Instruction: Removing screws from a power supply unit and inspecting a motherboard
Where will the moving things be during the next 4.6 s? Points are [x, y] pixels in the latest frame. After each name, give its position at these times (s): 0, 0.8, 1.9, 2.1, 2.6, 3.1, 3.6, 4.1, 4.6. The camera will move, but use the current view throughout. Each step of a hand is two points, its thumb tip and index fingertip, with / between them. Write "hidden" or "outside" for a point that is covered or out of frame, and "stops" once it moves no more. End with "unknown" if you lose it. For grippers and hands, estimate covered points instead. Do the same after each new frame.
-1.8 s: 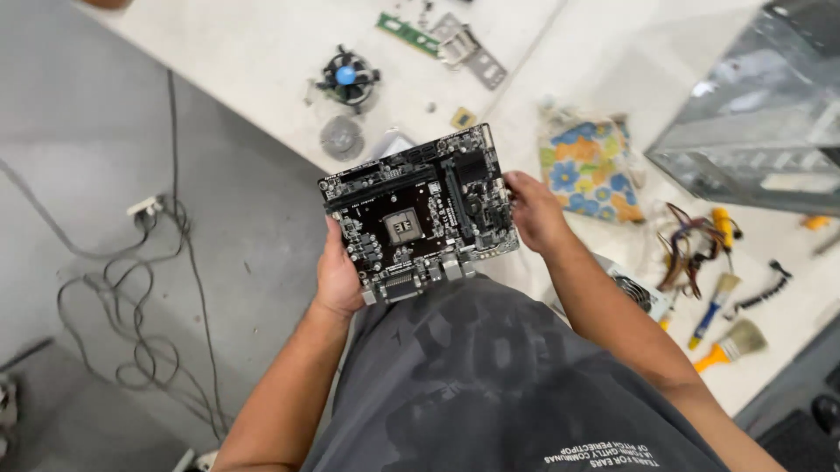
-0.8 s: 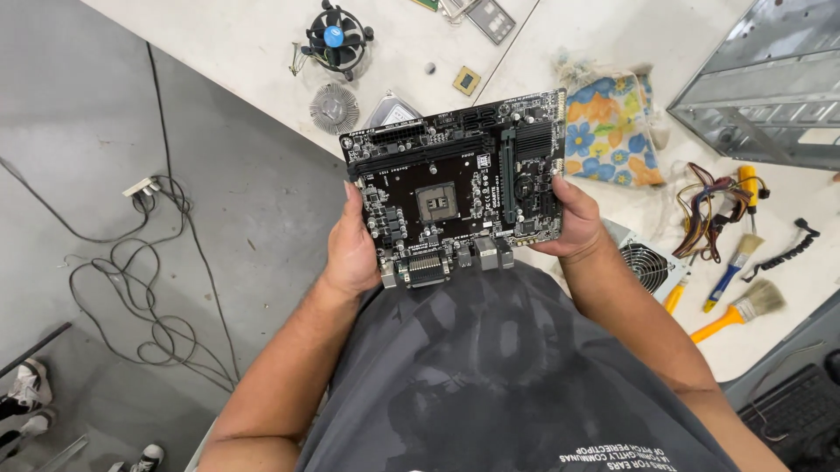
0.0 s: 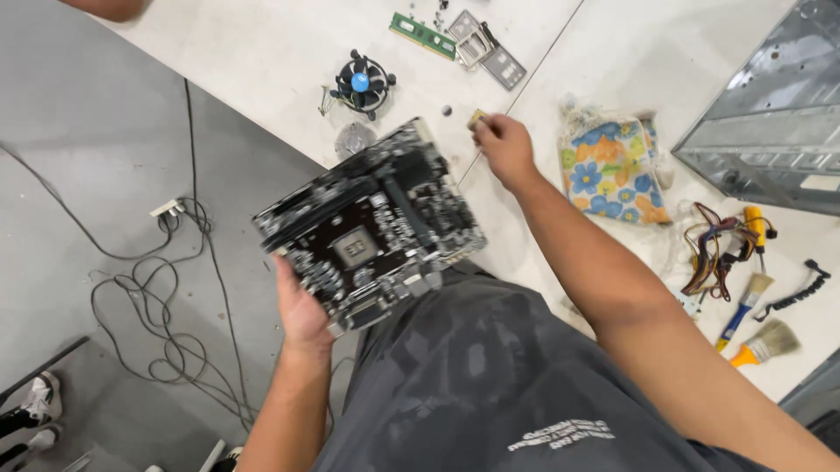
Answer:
black motherboard: [370, 226] [308, 207] [385, 177] [462, 182] [618, 260] [643, 297] [639, 296] [635, 296] [631, 295]
metal CPU socket bracket: [470, 42] [454, 16] [598, 68] [656, 154] [692, 293] [634, 305] [619, 307] [612, 308] [651, 290]
left hand: [268, 238]/[314, 215] [225, 247]/[267, 216] [297, 197]/[342, 172] [373, 180]/[412, 177] [534, 224]/[558, 245] [589, 257]/[582, 248] unknown
right hand: [478, 125]/[476, 127] [422, 40]/[442, 30] [605, 70]/[612, 62] [670, 150]/[668, 128] [667, 279]/[679, 271] [609, 299]/[626, 266] [603, 297]/[611, 269] [601, 319]/[610, 286] [642, 307]/[659, 264]

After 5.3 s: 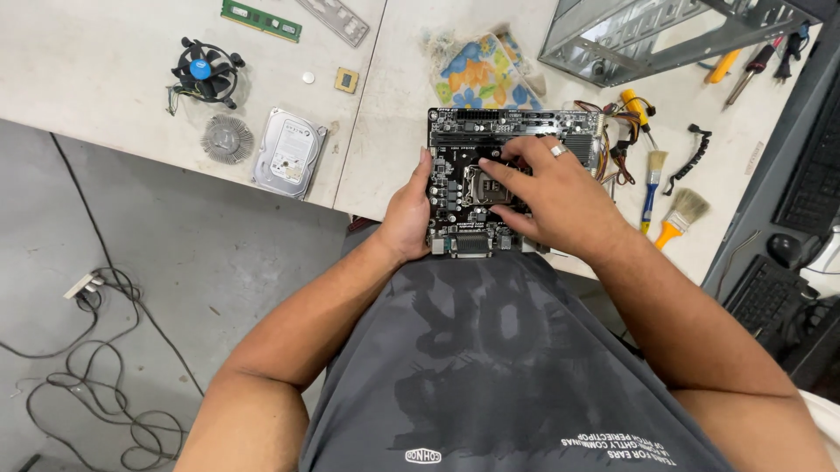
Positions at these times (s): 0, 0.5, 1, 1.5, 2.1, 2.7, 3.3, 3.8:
black motherboard: [512, 182] [511, 180] [420, 178] [191, 234] [194, 186] [212, 186] [204, 182] [217, 162]
metal CPU socket bracket: [490, 186] [491, 182] [399, 187] [179, 254] [180, 204] [197, 203] [189, 199] [203, 179]
left hand: [428, 151]/[437, 157] [421, 156]/[433, 163] [319, 182]/[356, 181] [90, 291]/[155, 247] [76, 225]/[147, 218] [100, 220]/[155, 217] [93, 219]/[158, 211] [95, 190]/[156, 212]
right hand: [496, 206]/[490, 167] [511, 202]/[513, 156] [530, 103]/[522, 108] [310, 15]/[307, 8] outside outside outside outside

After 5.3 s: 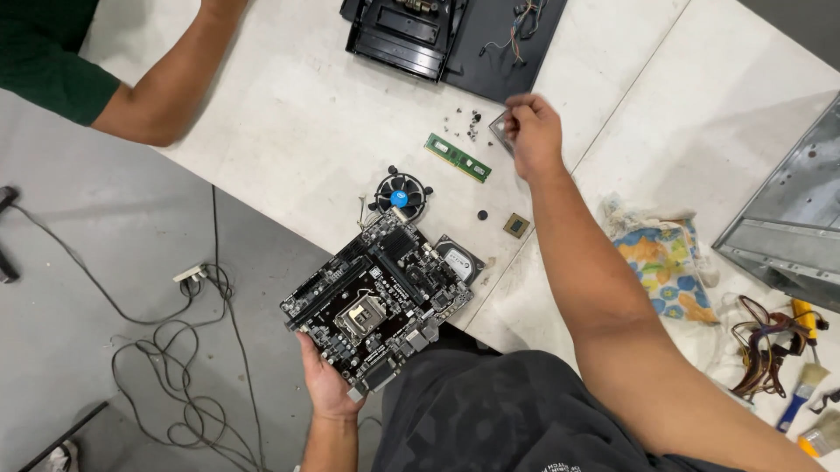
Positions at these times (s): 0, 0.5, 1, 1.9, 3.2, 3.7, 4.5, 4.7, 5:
black motherboard: [377, 303] [366, 296] [368, 296] [371, 290] [360, 291] [366, 290] [373, 295] stops
metal CPU socket bracket: [361, 316] [351, 311] [353, 310] [356, 303] [346, 304] [352, 303] [358, 307] stops
left hand: [294, 335]/[311, 333] [290, 328]/[332, 302] [289, 326]/[324, 310] [289, 320]/[314, 313] [285, 320]/[326, 293] [290, 318]/[338, 292] [292, 324]/[323, 313] [296, 323]/[343, 296] [291, 326]/[316, 324]
right hand: [516, 115]/[509, 105] [503, 136]/[499, 133] [466, 118]/[463, 113] [472, 129]/[473, 131] [485, 115]/[482, 111] [481, 127]/[471, 122] [472, 140]/[469, 131] [468, 140]/[471, 137] [473, 143]/[474, 136]

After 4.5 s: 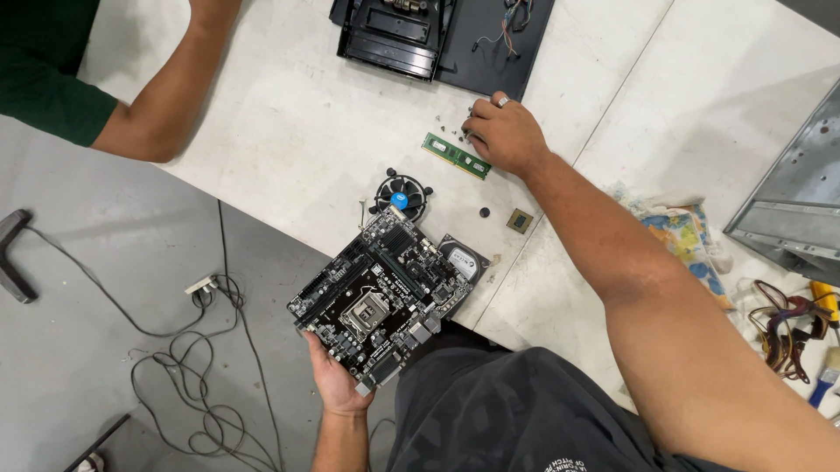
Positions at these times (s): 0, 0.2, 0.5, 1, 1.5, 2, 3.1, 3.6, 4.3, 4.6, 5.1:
black motherboard: [379, 299] [379, 299] [378, 299] [381, 302] [376, 299] [312, 300] [335, 293] [340, 292] [345, 283] [343, 298] [413, 291]
metal CPU socket bracket: [365, 312] [366, 313] [365, 314] [368, 316] [365, 314] [302, 319] [324, 309] [329, 308] [334, 297] [333, 313] [398, 309]
silver I/O shield plate: [510, 146] [510, 146] [510, 146] [510, 146] [510, 146] [518, 154] hidden hidden [545, 147] stops
small metal screws: hidden hidden hidden hidden hidden hidden [482, 120] [478, 120] [520, 205] hidden hidden
left hand: [300, 333]/[331, 320] [304, 332]/[349, 302] [299, 335]/[325, 331] [304, 338]/[339, 321] [307, 331]/[348, 302] [251, 354]/[283, 315] [273, 334]/[308, 304] [275, 333]/[311, 301] [279, 324]/[319, 296] [276, 339]/[319, 304] [331, 327]/[367, 305]
right hand: [471, 137]/[468, 128] [467, 137]/[470, 133] [473, 140]/[473, 132] [457, 141]/[457, 139] [486, 150]/[486, 147] [502, 155]/[520, 130] [484, 123]/[482, 114] [475, 120]/[485, 119] [525, 188]/[527, 197] [433, 122]/[454, 117] [540, 286]/[546, 279]

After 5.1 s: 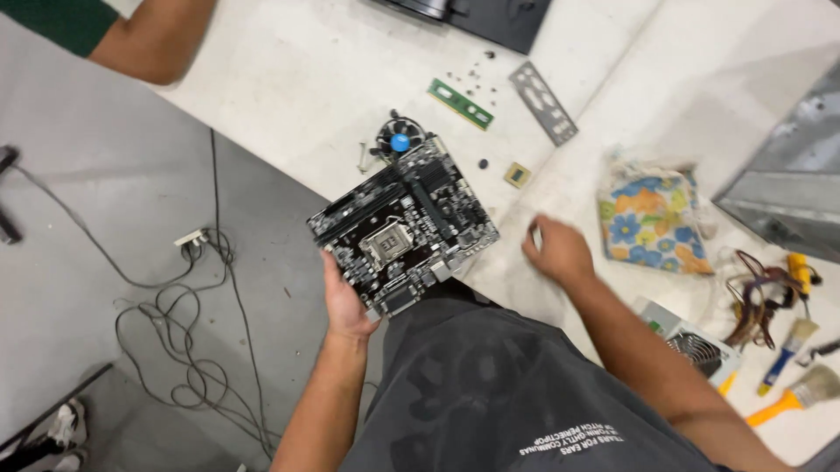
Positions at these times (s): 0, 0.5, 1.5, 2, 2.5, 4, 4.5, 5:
black motherboard: [403, 227] [587, 269] [610, 282] [689, 336] [679, 337] [706, 362] [713, 370] [704, 361]
metal CPU socket bracket: [387, 243] [570, 272] [594, 282] [671, 331] [661, 330] [683, 354] [687, 362] [679, 354]
small metal screws: hidden hidden [669, 318] [735, 337] [692, 337] [668, 335] [667, 328] [662, 330]
left hand: [320, 252]/[357, 238] [522, 232]/[551, 242] [547, 245]/[567, 254] [658, 295]/[618, 271] [619, 295]/[593, 276] [642, 317]/[620, 292] [656, 326]/[633, 298] [646, 319]/[627, 292]
right hand: [527, 237]/[533, 232] [598, 321]/[607, 314] [677, 322]/[678, 316] [744, 346]/[744, 329] [697, 345]/[702, 333] [674, 343]/[673, 336] [670, 331]/[673, 327] [663, 339]/[665, 335]

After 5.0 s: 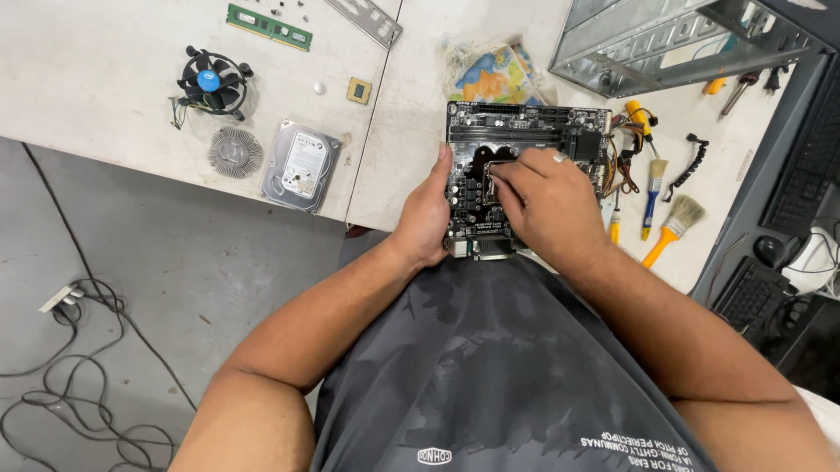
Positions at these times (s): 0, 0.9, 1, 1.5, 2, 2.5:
black motherboard: [526, 180] [514, 172] [512, 172] [510, 175] [517, 174] hidden
small metal screws: [492, 170] [509, 186] [511, 187] [520, 196] [485, 192] [480, 186]
left hand: [450, 146]/[455, 147] [433, 147]/[451, 156] [430, 146]/[454, 155] [429, 153]/[444, 164] [444, 134]/[455, 148] unknown
right hand: [496, 179]/[497, 175] [554, 211]/[524, 201] [543, 209]/[510, 198] [516, 208]/[524, 193] [492, 193]/[490, 187] [484, 192]/[482, 188]

